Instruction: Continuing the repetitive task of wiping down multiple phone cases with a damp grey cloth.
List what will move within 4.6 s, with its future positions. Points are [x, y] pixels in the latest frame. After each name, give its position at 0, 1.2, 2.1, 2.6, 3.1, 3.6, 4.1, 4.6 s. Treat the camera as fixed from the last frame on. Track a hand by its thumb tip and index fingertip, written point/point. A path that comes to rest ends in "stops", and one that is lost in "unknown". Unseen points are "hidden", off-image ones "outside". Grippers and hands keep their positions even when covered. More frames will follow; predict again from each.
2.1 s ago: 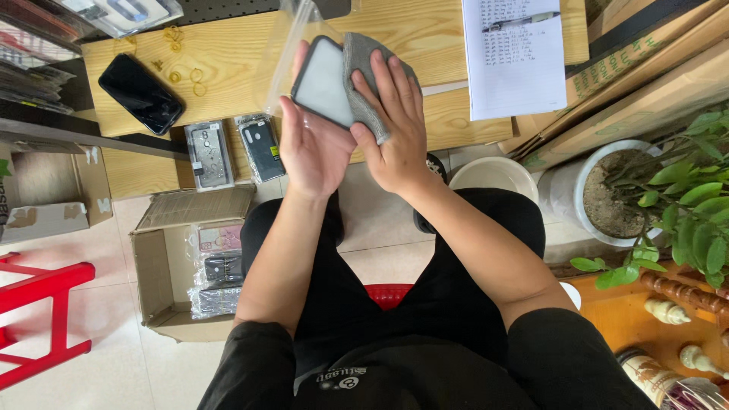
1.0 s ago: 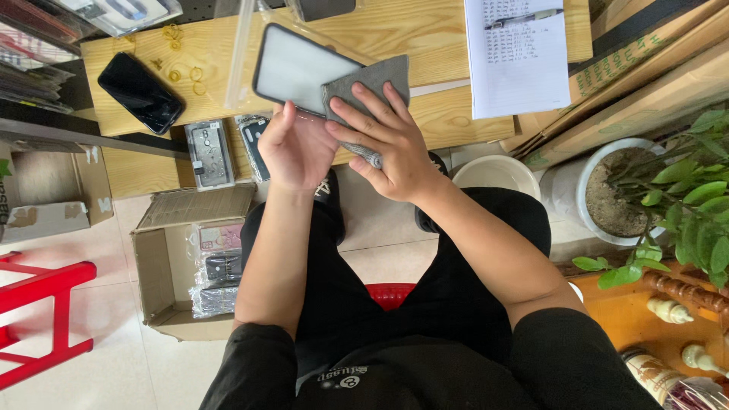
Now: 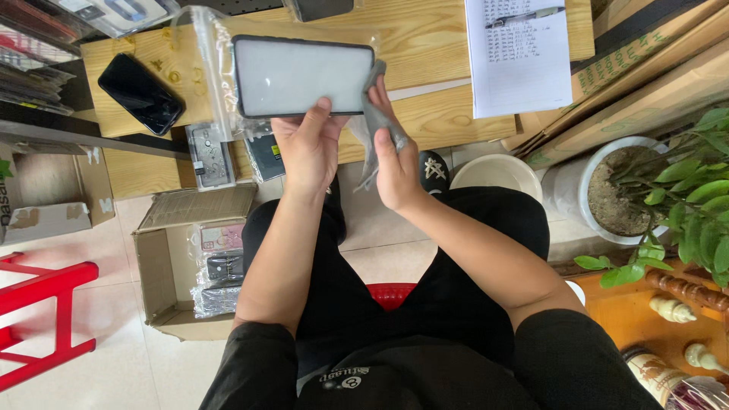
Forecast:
grey cloth: [374, 120] [373, 136] [376, 114] [425, 55] [466, 60] [456, 68] [426, 101] [393, 136]
black phone case in clear zip bag: [304, 77] [284, 70] [344, 80] [404, 154] [356, 99] [356, 68] [355, 40] [355, 40]
dark blue phone case in Fashion case wrapper: [264, 155] [264, 155] [264, 155] [264, 155] [264, 155] [264, 155] [264, 155] [241, 156]
left hand: [328, 104]/[307, 74] [307, 102]/[280, 75] [337, 128]/[374, 103] [402, 148]/[428, 120] [356, 92]/[350, 90] [368, 79]/[312, 22] [250, 135]/[262, 118] [254, 176]/[257, 191]
right hand: [382, 136]/[373, 97] [394, 97]/[381, 111] [352, 191]/[335, 138] [447, 63]/[427, 39] [524, 35]/[483, 22] [516, 40]/[477, 29] [445, 59]/[435, 69] [393, 119]/[398, 133]

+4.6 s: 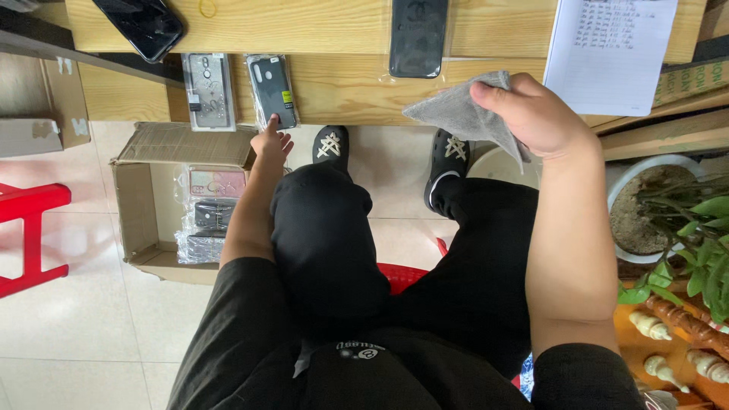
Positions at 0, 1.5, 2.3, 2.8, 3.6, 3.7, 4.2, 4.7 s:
grey cloth: [467, 112] [653, 23] [502, 47] [423, 114] [507, 58] [485, 67] [427, 115] [516, 88]
dark blue phone case in Fashion case wrapper: [272, 92] [563, 86] [539, 9] [453, 26] [468, 179] [482, 115] [432, 36] [463, 18]
left hand: [277, 115]/[277, 131] [491, 145]/[508, 75] [436, 66]/[490, 51] [360, 1]/outside [440, 68]/[482, 52] [415, 56]/[471, 58] [347, 22]/outside [426, 42]/[415, 41]
right hand: [475, 92]/[472, 109] [646, 67]/[654, 37] [440, 129]/[450, 74] [425, 166]/[407, 149] [427, 124]/[449, 55] [412, 137]/[426, 75] [391, 183]/[379, 134] [572, 71]/[527, 67]

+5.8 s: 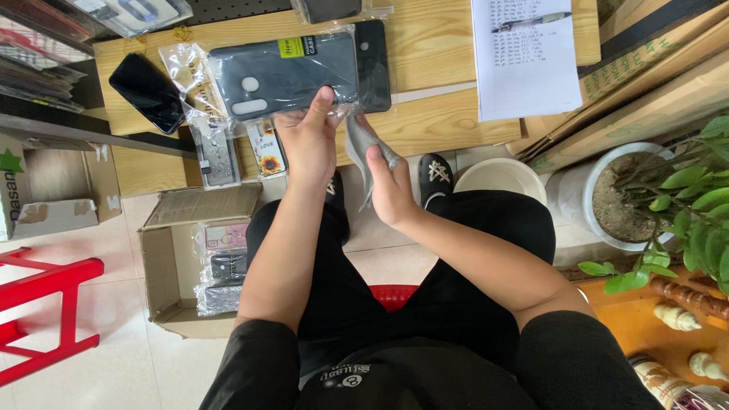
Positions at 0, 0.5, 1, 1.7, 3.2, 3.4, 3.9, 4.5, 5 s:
grey cloth: [367, 150] [407, 115] [422, 102] [410, 103] [359, 140] [378, 122] [429, 83] [341, 175] [380, 135]
dark blue phone case in Fashion case wrapper: [285, 77] [330, 90] [332, 79] [377, 117] [354, 87] [372, 79] [403, 153] [337, 113] [373, 131]
left hand: [329, 97]/[319, 87] [370, 116]/[361, 105] [349, 121]/[347, 108] [379, 156]/[387, 113] [323, 109]/[370, 94] [330, 112]/[382, 104] [401, 160]/[419, 117] [308, 98]/[353, 86] [369, 133]/[394, 105]
right hand: [371, 148]/[359, 124] [425, 103]/[403, 77] [433, 131]/[413, 91] [416, 122]/[403, 79] [335, 210]/[324, 158] [354, 189]/[343, 130] [442, 97]/[410, 60] [334, 233]/[322, 181] [382, 174]/[373, 114]

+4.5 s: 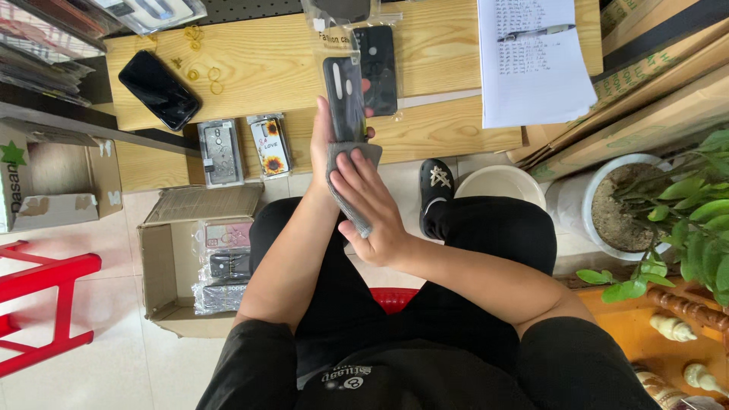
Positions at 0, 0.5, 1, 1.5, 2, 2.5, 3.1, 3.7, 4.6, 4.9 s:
grey cloth: [351, 173] [391, 135] [414, 124] [344, 178] [394, 140] [403, 126] [364, 162] [408, 127] [376, 125] [406, 103]
dark blue phone case in Fashion case wrapper: [346, 114] [383, 132] [380, 137] [332, 110] [383, 144] [363, 130] [350, 117] [393, 161] [371, 88] [391, 184]
left hand: [318, 97]/[362, 88] [379, 133]/[404, 107] [372, 122]/[385, 90] [319, 98]/[317, 63] [377, 139]/[385, 88] [347, 111]/[362, 78] [340, 112]/[337, 74] [393, 140]/[398, 97] [322, 113]/[379, 93] [396, 145]/[401, 100]
right hand: [342, 230]/[332, 178] [392, 173]/[384, 114] [425, 144]/[411, 99] [348, 224]/[332, 180] [405, 170]/[388, 113] [414, 156]/[393, 116] [364, 180]/[355, 144] [416, 144]/[408, 96] [357, 189]/[343, 133] [395, 157]/[384, 99]

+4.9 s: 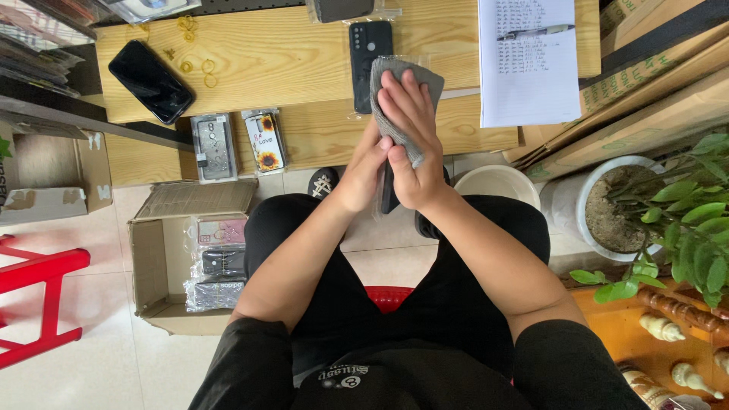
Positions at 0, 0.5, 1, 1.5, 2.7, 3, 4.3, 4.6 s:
grey cloth: [404, 100] [388, 112] [384, 117] [406, 110] [419, 116] [422, 88] [380, 100] [387, 113]
dark blue phone case in Fashion case wrapper: [387, 182] [376, 185] [374, 185] [377, 155] [367, 163] [378, 167] [372, 184] [370, 203]
left hand: [393, 143]/[399, 97] [391, 150]/[395, 127] [399, 145]/[384, 87] [378, 142]/[369, 83] [362, 151]/[362, 80] [381, 158]/[385, 89] [378, 172]/[388, 127] [388, 169]/[394, 123]
right hand: [392, 155]/[382, 96] [366, 179]/[347, 131] [368, 176]/[348, 134] [414, 122]/[398, 91] [443, 101]/[424, 78] [418, 142]/[404, 94] [389, 151]/[368, 107] [359, 182]/[339, 131]

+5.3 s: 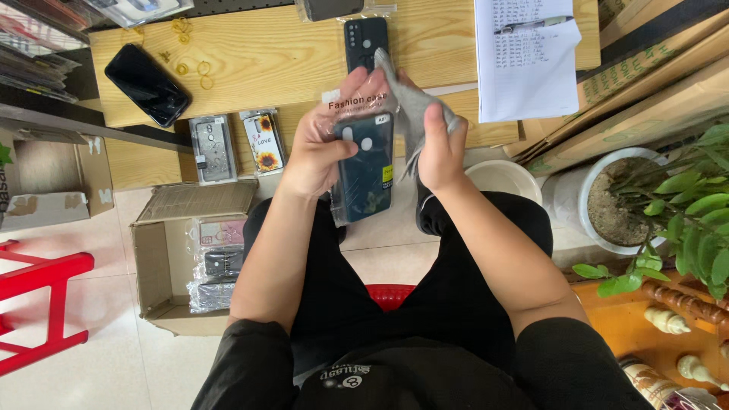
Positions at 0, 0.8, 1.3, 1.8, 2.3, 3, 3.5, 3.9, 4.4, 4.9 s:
grey cloth: [415, 108] [392, 100] [433, 89] [376, 107] [383, 104] [420, 98] [422, 103] [385, 141] [401, 107] [393, 134]
dark blue phone case in Fashion case wrapper: [366, 167] [379, 177] [377, 166] [373, 193] [374, 183] [373, 173] [376, 177] [323, 115] [370, 140] [318, 99]
left hand: [362, 158]/[365, 79] [382, 162]/[387, 91] [379, 146]/[377, 85] [374, 167]/[382, 149] [373, 171]/[376, 125] [367, 163]/[380, 91] [375, 156]/[377, 91] [295, 86]/[288, 66] [350, 107]/[351, 83] [273, 87]/[261, 64]
right hand: [432, 111]/[400, 88] [389, 122]/[391, 74] [429, 98]/[409, 48] [371, 179]/[344, 123] [389, 167]/[361, 119] [446, 89]/[437, 96] [425, 105]/[414, 86] [400, 168]/[375, 129] [413, 129]/[390, 91] [410, 112]/[403, 117]

